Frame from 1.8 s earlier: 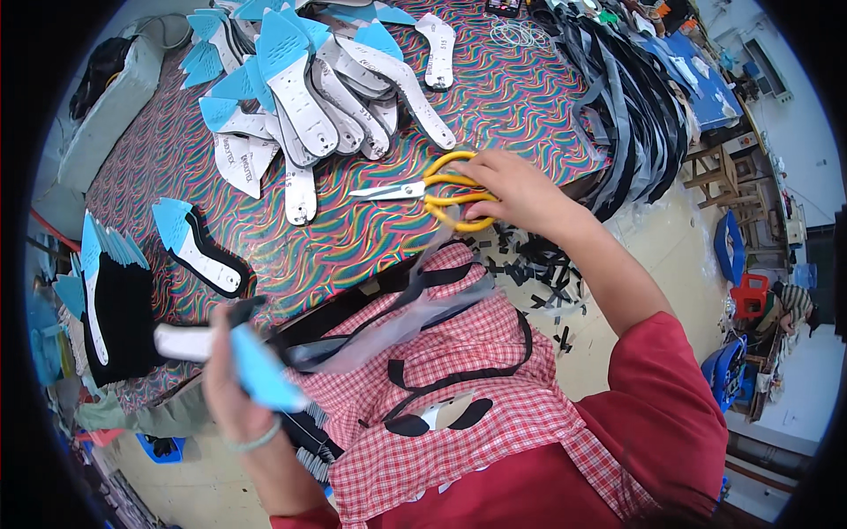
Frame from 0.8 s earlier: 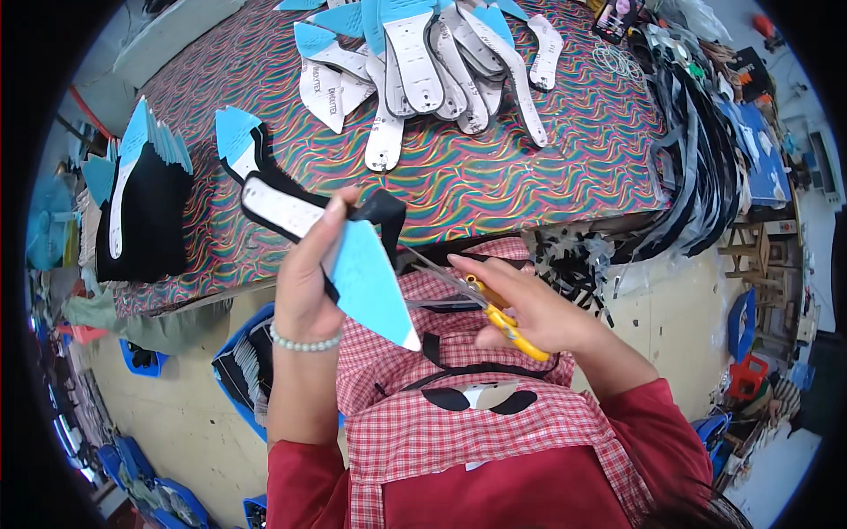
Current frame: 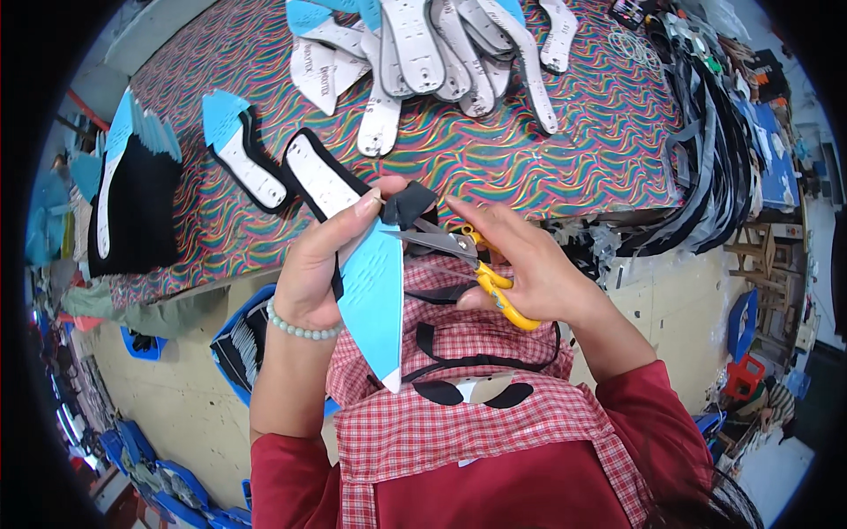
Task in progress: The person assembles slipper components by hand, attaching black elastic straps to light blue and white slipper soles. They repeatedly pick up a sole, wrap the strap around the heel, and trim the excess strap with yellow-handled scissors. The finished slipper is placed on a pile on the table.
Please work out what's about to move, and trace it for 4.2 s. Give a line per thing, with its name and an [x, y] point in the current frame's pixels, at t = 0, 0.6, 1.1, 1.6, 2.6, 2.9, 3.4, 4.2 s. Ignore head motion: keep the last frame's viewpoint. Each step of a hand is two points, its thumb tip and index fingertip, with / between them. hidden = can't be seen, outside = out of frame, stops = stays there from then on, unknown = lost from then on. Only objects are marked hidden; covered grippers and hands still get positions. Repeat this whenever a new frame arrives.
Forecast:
yellow-handled scissors: [476, 264] [583, 186] [625, 135] stops
light blue and white sole: [355, 241] [331, 209] [320, 256] [373, 389] [241, 145] stops
light blue and white sole: [529, 60] [529, 60] [529, 60] [529, 60] [529, 60] [529, 60] [529, 60] [543, 72]
black elastic strap: [410, 205] [410, 203] [410, 203] [410, 203] [385, 243] [238, 257] [419, 264] [469, 180]
clear plastic backing strip: hidden [500, 282] hidden hidden [544, 287] [661, 300] hidden hidden
left hand: [361, 195]/[392, 180] [350, 172]/[371, 166] [382, 232]/[397, 219] [312, 482]/[380, 276] [106, 162]/[114, 128] [103, 282]/[109, 246] [431, 258]/[457, 252] [476, 88]/[470, 75]
right hand: [461, 310]/[456, 201] [565, 194]/[587, 148] [433, 273]/[435, 279] [389, 344]/[381, 351] [539, 292]/[520, 305] [647, 329]/[657, 320] [618, 128]/[569, 95] [548, 143]/[531, 136]

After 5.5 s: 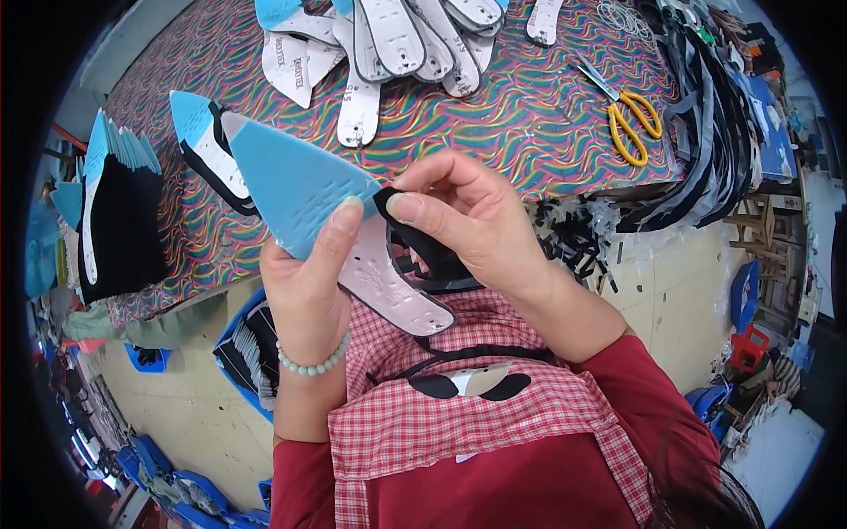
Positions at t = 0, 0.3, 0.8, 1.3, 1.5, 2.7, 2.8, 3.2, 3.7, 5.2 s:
light blue and white sole: [337, 227] [358, 244] [290, 253] [359, 193] [345, 169] [282, 216] [330, 213] [417, 236] [354, 238] [289, 251]
black elastic strap: [417, 238] [436, 263] [360, 240] [395, 205] [414, 219] [372, 206] [387, 196] [415, 220] [418, 226] [390, 201]
left hand: [334, 208]/[336, 191] [370, 239]/[365, 206] [276, 231]/[324, 157] [345, 155]/[365, 136] [398, 186]/[383, 159] [321, 226]/[346, 219] [354, 254]/[352, 234] [395, 281]/[395, 250] [357, 197]/[372, 160] [293, 209]/[308, 185]
right hand: [405, 204]/[401, 189] [413, 231]/[416, 223] [402, 265]/[390, 248] [397, 257]/[406, 247] [396, 232]/[418, 218] [415, 240]/[408, 207] [430, 231]/[421, 196] [448, 250]/[426, 195] [386, 234]/[391, 210] [623, 134]/[632, 107]

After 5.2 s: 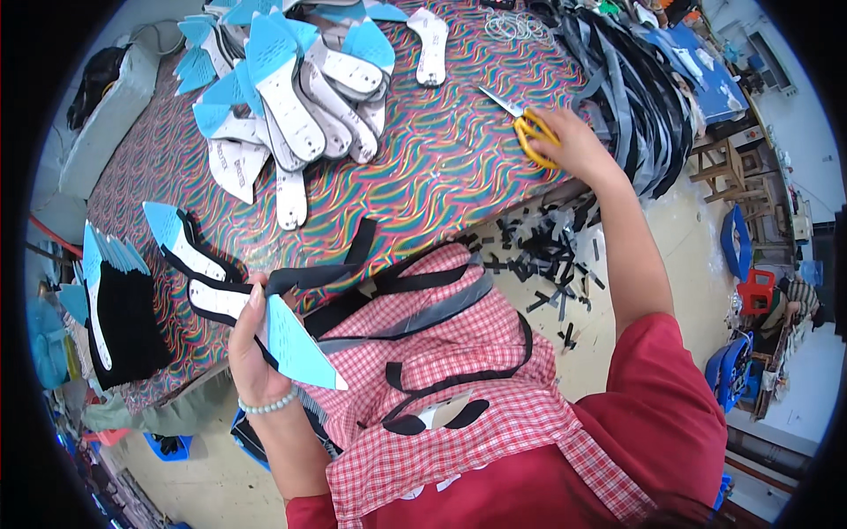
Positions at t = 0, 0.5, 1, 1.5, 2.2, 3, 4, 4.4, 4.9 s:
yellow-handled scissors: [527, 126] [430, 330] [472, 223] [491, 113] stops
light blue and white sole: [265, 328] [301, 304] [295, 293] [286, 295] [368, 386] [182, 253] stops
black elastic strap: [324, 271] [341, 258] [351, 241] [351, 241] [351, 241] hidden hidden hidden hidden
black strap with glossy gray backing: [417, 320] [417, 320] [417, 320] hidden hidden [391, 330] [404, 332] [303, 431] [237, 453]
left hand: [252, 294]/[261, 272] [278, 270]/[296, 253] [286, 267]/[301, 257] [334, 266]/[346, 258] [289, 423]/[316, 331] [308, 365]/[303, 352] [379, 374]/[417, 350] [105, 400]/[95, 385] [142, 399]/[153, 335]
right hand: [535, 140]/[538, 111] [435, 365]/[403, 287] [454, 231]/[452, 174] [369, 297]/[378, 292] [373, 395]/[360, 397] [487, 282]/[482, 271] [465, 351]/[463, 328] [492, 396]/[491, 384] [310, 471]/[302, 450]

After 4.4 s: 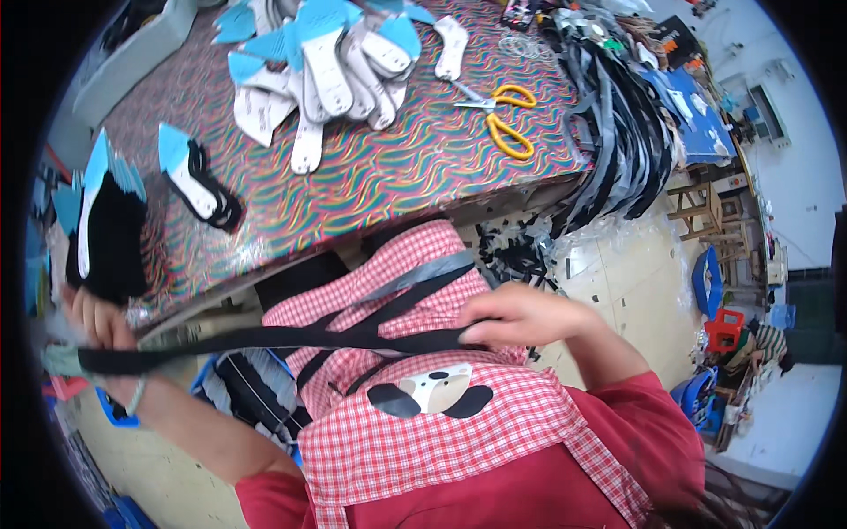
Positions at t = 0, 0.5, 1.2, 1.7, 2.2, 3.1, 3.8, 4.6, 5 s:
black strap with glossy gray backing: [285, 340] [208, 353] [269, 324] [290, 321] [325, 228] [337, 253] [348, 260] [339, 331] [334, 338]
clear plastic backing strip: hidden hidden hidden hidden hidden [348, 197] [369, 247] [512, 297] [497, 304]
left hand: [76, 293]/[73, 270] [124, 277]/[161, 216] [232, 264]/[256, 206] [249, 265]/[307, 219] [307, 274]/[355, 255] [318, 257]/[323, 232] [326, 240]/[349, 248] [121, 421]/[124, 427] [118, 427]/[118, 417]
right hand: [470, 341]/[469, 333] [279, 392]/[274, 373] [282, 305]/[254, 254] [359, 161]/[317, 227] [320, 216]/[299, 212] [337, 228]/[328, 218] [372, 220]/[373, 206] [592, 303]/[595, 292] [505, 262]/[506, 252]

